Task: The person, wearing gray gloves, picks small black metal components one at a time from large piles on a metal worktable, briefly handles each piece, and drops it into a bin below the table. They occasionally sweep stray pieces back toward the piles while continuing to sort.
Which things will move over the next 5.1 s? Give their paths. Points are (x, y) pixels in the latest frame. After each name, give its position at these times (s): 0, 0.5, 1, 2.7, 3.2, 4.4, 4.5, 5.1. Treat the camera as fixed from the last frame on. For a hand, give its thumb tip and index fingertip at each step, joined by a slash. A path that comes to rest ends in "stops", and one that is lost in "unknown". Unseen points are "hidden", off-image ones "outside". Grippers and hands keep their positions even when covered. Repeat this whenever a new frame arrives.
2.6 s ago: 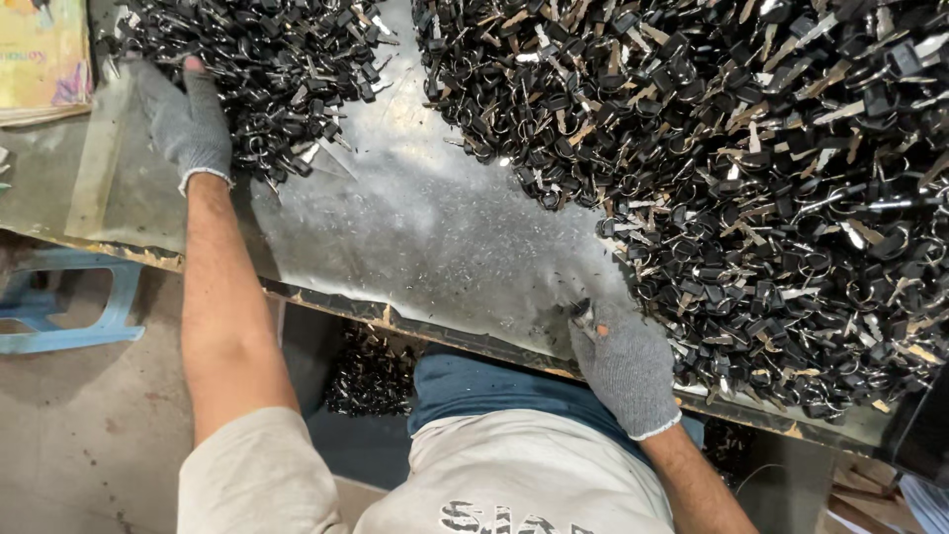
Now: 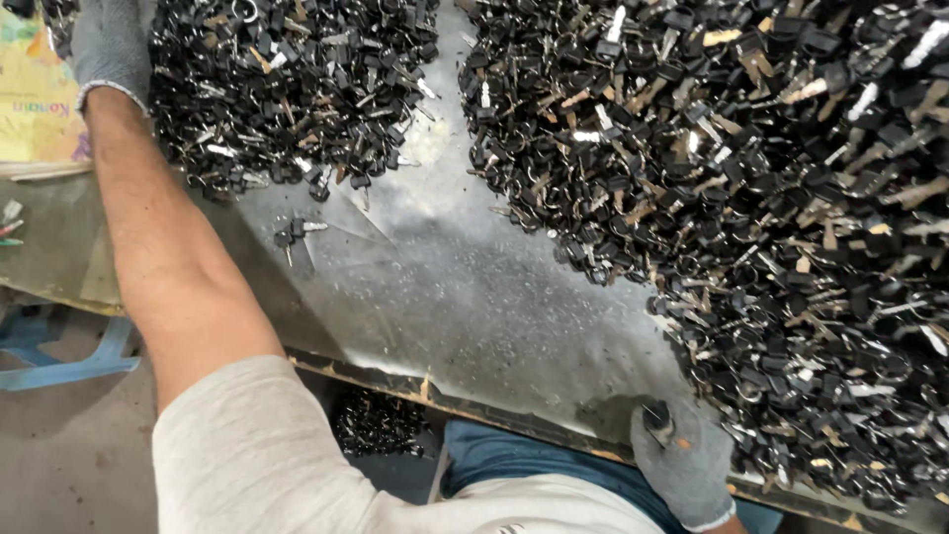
smaller pile of black keys: hidden (302, 81) (298, 82) hidden (310, 100) (316, 116) (316, 116) (329, 128)

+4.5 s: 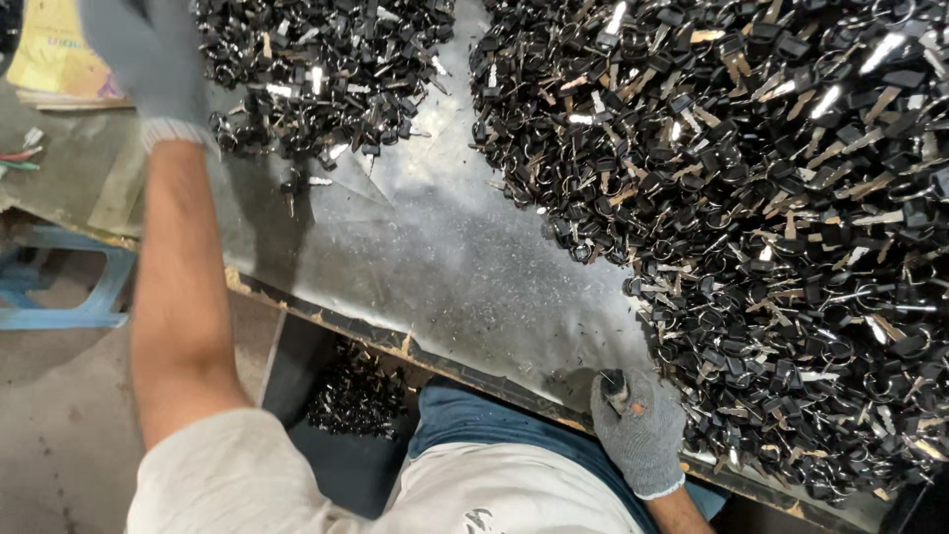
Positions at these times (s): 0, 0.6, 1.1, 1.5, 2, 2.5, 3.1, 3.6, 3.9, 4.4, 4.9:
small metal hand tool: (615, 389) (618, 391) (611, 398) (623, 417) (615, 428) (614, 402) (580, 394) (570, 388) (571, 393) (574, 403) (579, 401)
smaller pile of black keys: (323, 71) (331, 72) (321, 152) stops
black-headed keys on a ring: hidden hidden hidden hidden (599, 436) (584, 377) (573, 370) (574, 371) (573, 365) (570, 381) (579, 388)
right hand: (598, 381)/(615, 382) (599, 385)/(622, 383) (599, 392)/(617, 389) (602, 409)/(631, 391) (584, 439)/(593, 413) (594, 418)/(617, 394) (576, 412)/(591, 385) (580, 421)/(591, 407) (575, 421)/(579, 397) (577, 420)/(587, 408) (580, 418)/(597, 409)

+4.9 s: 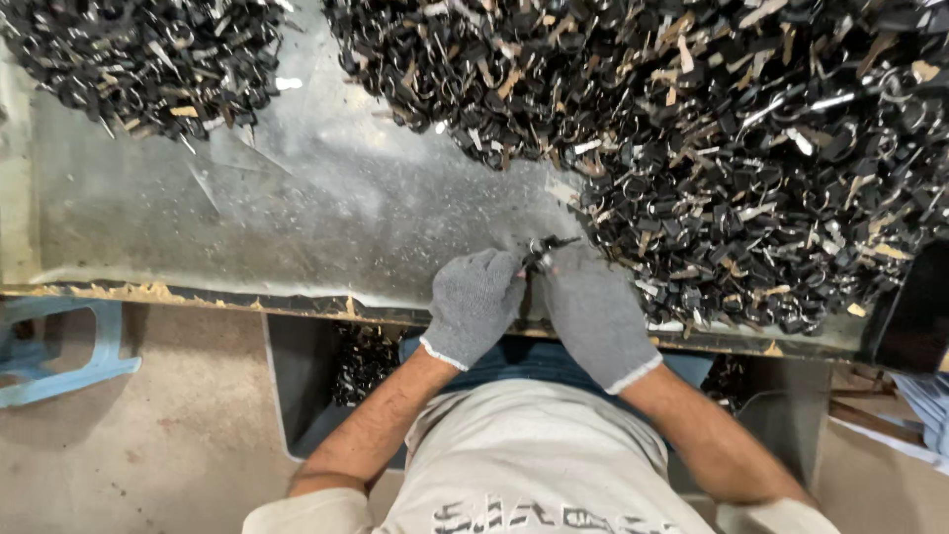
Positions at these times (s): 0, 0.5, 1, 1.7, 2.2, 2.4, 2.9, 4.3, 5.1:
small metal hand tool: (546, 263) (527, 299) (548, 261) (539, 260) (534, 262) (533, 262) (536, 274) (553, 290) (549, 270)
black-headed keys on a ring: (540, 248) (536, 262) (527, 238) (532, 237) (535, 234) (530, 236) (529, 254) (264, 159) (264, 159)
left hand: (518, 277)/(513, 267) (528, 259)/(549, 224) (515, 264)/(510, 242) (517, 271)/(518, 237) (506, 275)/(517, 248) (506, 274)/(507, 252) (513, 287)/(508, 271) (527, 270)/(529, 230) (529, 289)/(521, 268)
right hand: (550, 278)/(567, 264) (537, 311)/(550, 300) (544, 278)/(560, 259) (545, 270)/(554, 257) (540, 278)/(549, 260) (541, 274)/(556, 265) (537, 299)/(551, 293) (552, 308)/(570, 291) (554, 288)/(555, 240)

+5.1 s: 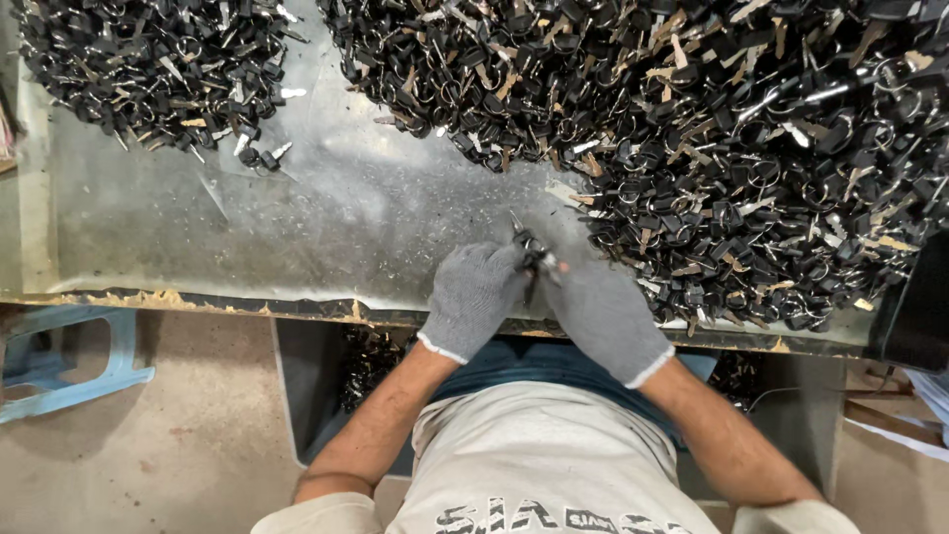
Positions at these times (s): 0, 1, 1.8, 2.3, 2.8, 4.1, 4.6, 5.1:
small metal hand tool: (547, 263) hidden (548, 254) (551, 266) (554, 277) (552, 277) (566, 271) (549, 258)
black-headed keys on a ring: (528, 246) (530, 244) (531, 250) (539, 253) (542, 262) (274, 191) stops
left hand: (527, 282)/(519, 261) (515, 264)/(516, 244) (520, 272)/(522, 242) (516, 277)/(528, 253) (519, 282)/(515, 262) (568, 166)/(569, 148) (528, 261)/(523, 237) (519, 263)/(507, 246)
right hand: (552, 281)/(553, 233) (554, 276)/(556, 259) (551, 281)/(557, 267) (544, 292)/(551, 276) (568, 298)/(575, 281) (555, 298)/(573, 268) (566, 293)/(564, 271) (551, 273)/(563, 261)

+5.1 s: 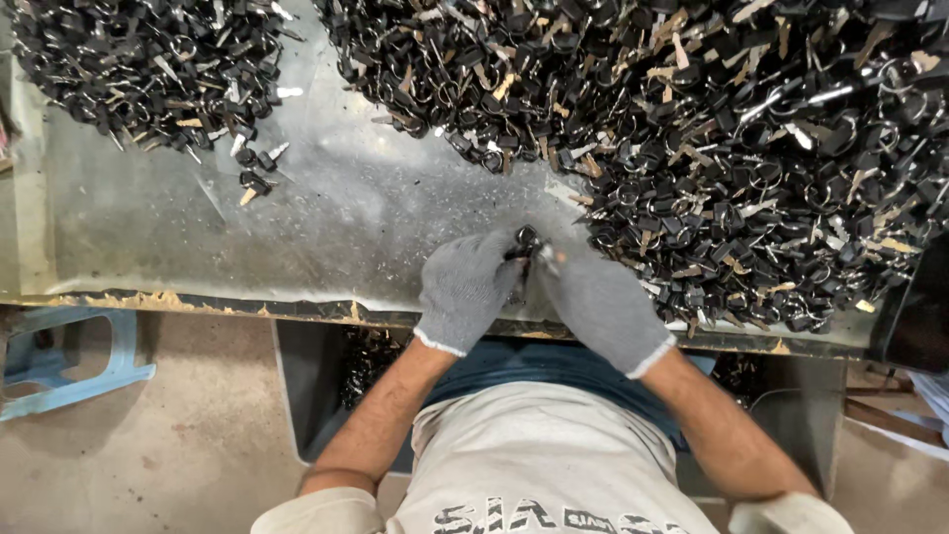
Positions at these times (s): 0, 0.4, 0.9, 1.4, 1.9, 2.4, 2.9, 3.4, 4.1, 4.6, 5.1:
small metal hand tool: (546, 257) (554, 281) (550, 272) (544, 267) (545, 280) (548, 272) (551, 263) (544, 276) (551, 273) (564, 292) (552, 291)
black-headed keys on a ring: (523, 242) (530, 242) (537, 242) (538, 247) (542, 241) (529, 250) (526, 251) (536, 262) (477, 241) (308, 186) (308, 186)
left hand: (515, 262)/(503, 245) (537, 255)/(540, 224) (517, 267)/(519, 248) (517, 268)/(521, 243) (519, 268)/(520, 251) (514, 271)/(520, 246) (516, 275)/(520, 253) (517, 281)/(526, 254) (491, 260)/(493, 241) (550, 222)/(551, 208) (534, 255)/(536, 224)
right hand: (548, 272)/(560, 260) (559, 298)/(568, 278) (550, 288)/(561, 258) (554, 288)/(563, 269) (559, 289)/(569, 276) (561, 284)/(563, 262) (541, 286)/(555, 284) (552, 298)/(560, 277) (548, 287)/(575, 253) (561, 306)/(588, 231) (553, 305)/(552, 255)

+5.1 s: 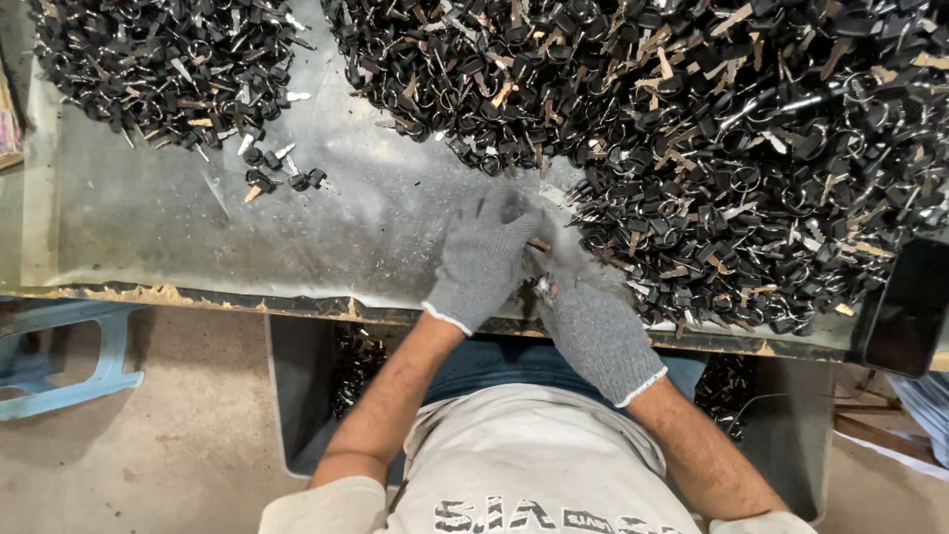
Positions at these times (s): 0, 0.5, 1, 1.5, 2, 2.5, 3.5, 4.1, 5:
small metal hand tool: (543, 286) (543, 290) (537, 273) (532, 259) (530, 276) (517, 301) (533, 263) (528, 270) (540, 265)
left hand: (525, 252)/(527, 220) (533, 246)/(535, 221) (519, 264)/(519, 239) (509, 268)/(515, 243) (507, 274)/(507, 255) (515, 250)/(512, 226) (509, 262)/(512, 248) (507, 267)/(518, 242) (515, 272)/(508, 264)
right hand: (543, 300)/(542, 250) (535, 311)/(539, 260) (545, 303)/(556, 295) (542, 282)/(556, 257) (543, 286)/(555, 279) (522, 320)/(525, 283) (541, 280)/(553, 248) (539, 285)/(545, 271) (551, 283)/(560, 269)

